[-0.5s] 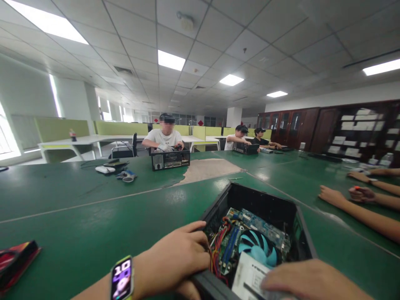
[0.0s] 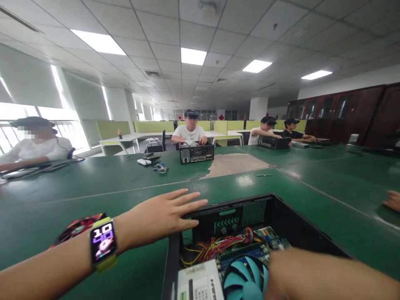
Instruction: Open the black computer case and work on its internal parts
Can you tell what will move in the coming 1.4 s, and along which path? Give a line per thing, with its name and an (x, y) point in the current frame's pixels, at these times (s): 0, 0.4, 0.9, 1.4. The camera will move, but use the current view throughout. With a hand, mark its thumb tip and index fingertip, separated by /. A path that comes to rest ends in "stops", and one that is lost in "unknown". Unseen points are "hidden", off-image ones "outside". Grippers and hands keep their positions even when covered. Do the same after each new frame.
left hand: (178, 224)/(196, 226) (239, 238)/(236, 237) (233, 259)/(233, 248) (236, 256)/(234, 246)
right hand: outside (256, 242)/(250, 235) (256, 241)/(253, 240) (259, 245)/(253, 238)

